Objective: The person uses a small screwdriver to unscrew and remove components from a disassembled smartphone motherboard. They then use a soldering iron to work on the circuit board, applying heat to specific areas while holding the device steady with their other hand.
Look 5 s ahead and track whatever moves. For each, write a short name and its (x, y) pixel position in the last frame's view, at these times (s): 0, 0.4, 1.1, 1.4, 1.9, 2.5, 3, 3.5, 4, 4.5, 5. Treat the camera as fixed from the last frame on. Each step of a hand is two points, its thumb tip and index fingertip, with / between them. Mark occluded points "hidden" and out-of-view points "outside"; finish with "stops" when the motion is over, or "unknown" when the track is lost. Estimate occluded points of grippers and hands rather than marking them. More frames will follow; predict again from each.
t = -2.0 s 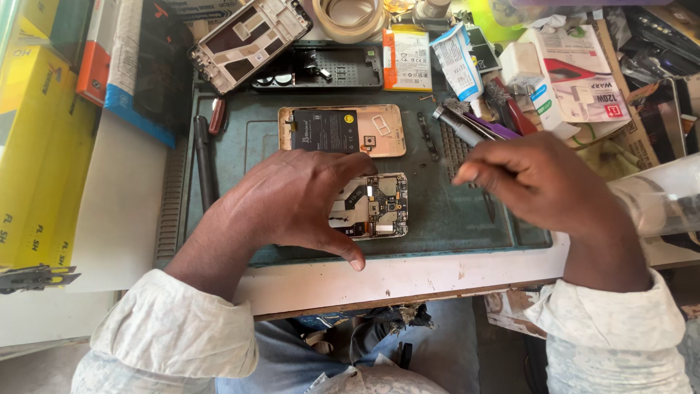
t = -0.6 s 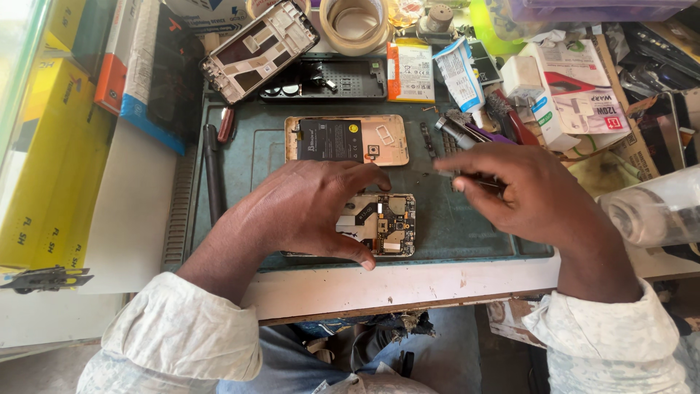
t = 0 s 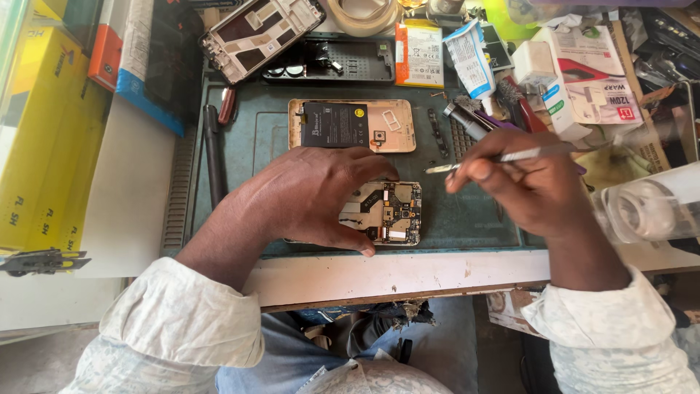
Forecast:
thin metal pry tool: (505, 158) (518, 201) (545, 252) (537, 257) (533, 261) (472, 294) (444, 320) (445, 317) (461, 321) (441, 317) (421, 310)
left hand: (363, 258)/(396, 175) (352, 261)/(399, 175) (360, 249)/(376, 167) (362, 250)/(374, 173) (356, 251)/(374, 174) (354, 249)/(376, 166) (355, 244)/(376, 167) (363, 241)/(378, 167) (354, 247)/(377, 165) (364, 241)/(378, 164) (366, 242)/(378, 164)
right hand: (477, 169)/(464, 171) (455, 203)/(451, 186) (463, 251)/(457, 242) (452, 253)/(450, 248) (453, 257)/(450, 251) (447, 274)/(423, 252) (414, 272)/(410, 256) (412, 262)/(412, 254) (422, 269)/(413, 256) (413, 259)/(411, 249) (403, 259)/(404, 247)

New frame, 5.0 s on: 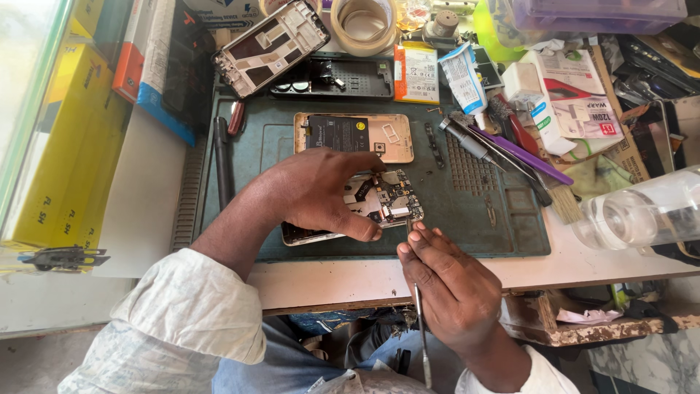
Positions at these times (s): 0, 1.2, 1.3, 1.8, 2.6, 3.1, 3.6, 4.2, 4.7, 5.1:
opened smartphone with exposed motherboard: (360, 204) (356, 218) (357, 219) (362, 221) (362, 224) (363, 227) (361, 219) stops
thin metal pry tool: (419, 302) (516, 261) (512, 262) (517, 253) (511, 243) (517, 262) (536, 211) (508, 130) (502, 136) (476, 152)
left hand: (368, 241)/(378, 170) (351, 255)/(382, 189) (353, 258)/(388, 190) (351, 262)/(396, 196) (355, 264)/(404, 199) (355, 266)/(405, 200) (360, 264)/(394, 182) (370, 247)/(377, 180) (365, 225)/(379, 179) (364, 225)/(378, 183)
right hand: (401, 256)/(402, 244) (450, 233)/(448, 221) (445, 238)/(443, 224) (447, 240)/(444, 231) (460, 236)/(451, 224) (457, 250)/(452, 236) (473, 221)/(464, 202) (449, 153)/(439, 160) (445, 161)/(437, 169) (455, 152)/(442, 174)

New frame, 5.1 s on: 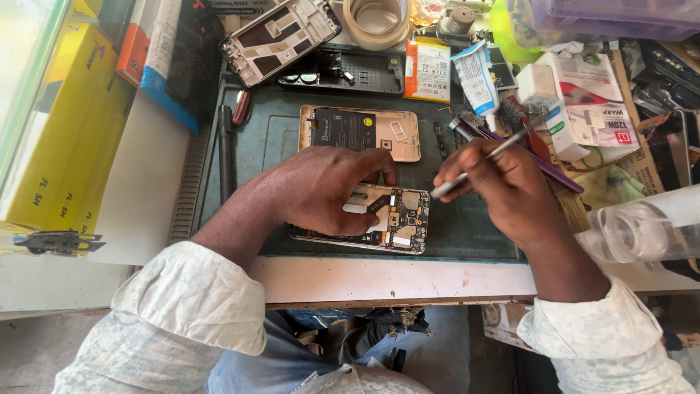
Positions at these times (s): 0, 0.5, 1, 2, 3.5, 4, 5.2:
thin metal pry tool: (490, 156) (446, 185) (439, 197) (433, 196) (472, 172) (445, 186) (442, 173)
right hand: (469, 155)/(453, 177) (425, 214)/(428, 207) (421, 212)/(425, 200) (423, 214)/(427, 196) (451, 192)/(450, 188) (428, 205)/(426, 201) (426, 202)/(419, 181)

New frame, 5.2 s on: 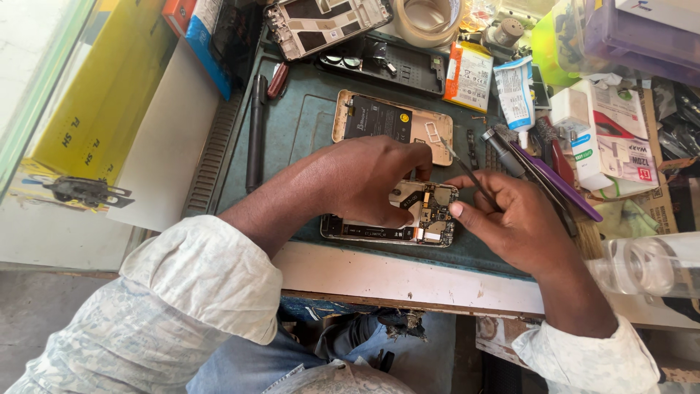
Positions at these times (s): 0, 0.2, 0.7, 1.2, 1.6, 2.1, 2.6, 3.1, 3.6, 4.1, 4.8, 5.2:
opened smartphone with exposed motherboard: (392, 211) (393, 214) (393, 216) (392, 215) (395, 213) (398, 215) (398, 216) (396, 218) (402, 219) (409, 217) (402, 219) (400, 216)
thin metal pry tool: (477, 183) (467, 190) (461, 190) (462, 189) (473, 180) (476, 185) (477, 190) (472, 188) (485, 187) (479, 186) (472, 188) (500, 182)
left hand: (403, 223)/(419, 175) (400, 225)/(421, 180) (399, 227)/(424, 184) (401, 227)/(424, 184) (405, 225)/(423, 182) (413, 224)/(425, 185) (411, 225)/(421, 189) (413, 222)/(421, 187) (429, 196)/(414, 182) (436, 200)/(424, 184) (424, 202)/(406, 193) (442, 202)/(404, 192)
right hand: (456, 209)/(450, 187) (452, 217)/(449, 203) (449, 218)/(449, 214) (449, 218)/(449, 215) (466, 209)/(455, 200) (465, 211)/(458, 206) (463, 215)/(459, 209) (458, 210)/(458, 209) (465, 205)/(467, 205) (464, 203)/(463, 201) (459, 205)/(459, 206) (484, 183)/(463, 177)

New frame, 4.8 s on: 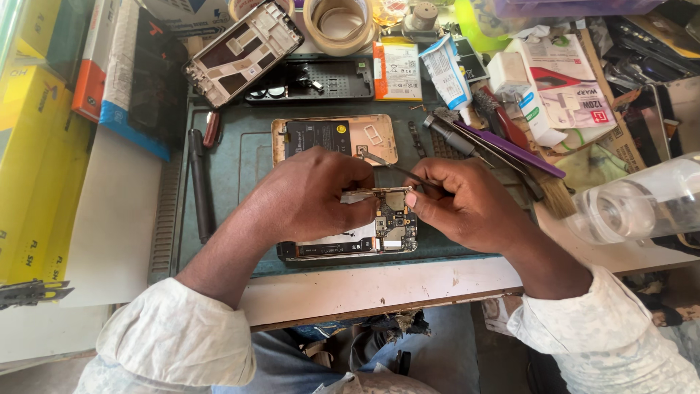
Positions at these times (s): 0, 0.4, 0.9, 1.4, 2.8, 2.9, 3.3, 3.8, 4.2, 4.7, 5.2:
thin metal pry tool: (417, 180) (442, 166) (494, 126) (484, 133) (473, 138) (464, 137) (450, 140) (438, 147) (456, 135) (438, 145) (444, 150)
left hand: (368, 206)/(354, 202) (383, 203)/(352, 201) (377, 233)/(355, 201) (369, 200)/(368, 194) (366, 281)/(371, 191) (369, 276)/(377, 182) (365, 280)/(387, 182) (366, 282)/(393, 193) (367, 278)/(393, 189) (361, 279)/(392, 198) (361, 279)/(390, 201)
right hand: (408, 199)/(410, 200) (425, 172)/(410, 170) (484, 131)/(443, 155) (426, 174)/(427, 162) (417, 189)/(420, 179) (417, 186)/(416, 177) (421, 187)/(418, 188) (418, 191)/(414, 194) (423, 196)/(417, 192) (419, 192)/(414, 191) (419, 186)/(408, 192)

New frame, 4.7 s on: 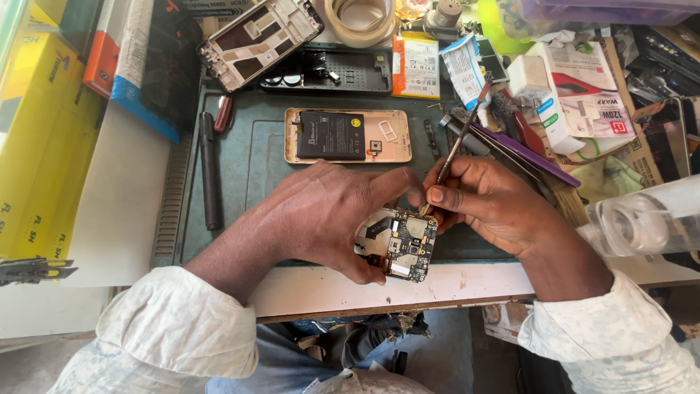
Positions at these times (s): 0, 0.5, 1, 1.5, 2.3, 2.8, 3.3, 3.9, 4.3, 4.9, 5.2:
opened smartphone with exposed motherboard: (370, 235) (366, 232) (366, 230) (368, 235) (367, 228) (366, 228) (366, 225) (367, 229) (367, 222) stops
thin metal pry tool: (457, 144) (463, 150) (473, 147) (459, 153) (489, 145) (493, 145) (479, 143) (463, 149) (482, 138) (528, 146) (547, 157)
left hand: (373, 278)/(409, 197) (372, 277)/(406, 200) (370, 275)/(401, 200) (372, 283)/(405, 201) (374, 273)/(405, 195) (373, 272)/(405, 195) (376, 270)/(403, 192) (374, 274)/(406, 197) (377, 263)/(402, 190) (384, 259)/(404, 179) (380, 257)/(397, 182)
right hand: (434, 192)/(428, 190) (434, 185)/(422, 191) (451, 165)/(437, 173) (444, 167)/(434, 180) (452, 173)/(442, 178) (453, 177)/(443, 178) (457, 160)/(442, 172) (446, 166)/(435, 182) (456, 156)/(441, 168) (484, 169)/(467, 166) (485, 182)/(467, 173)

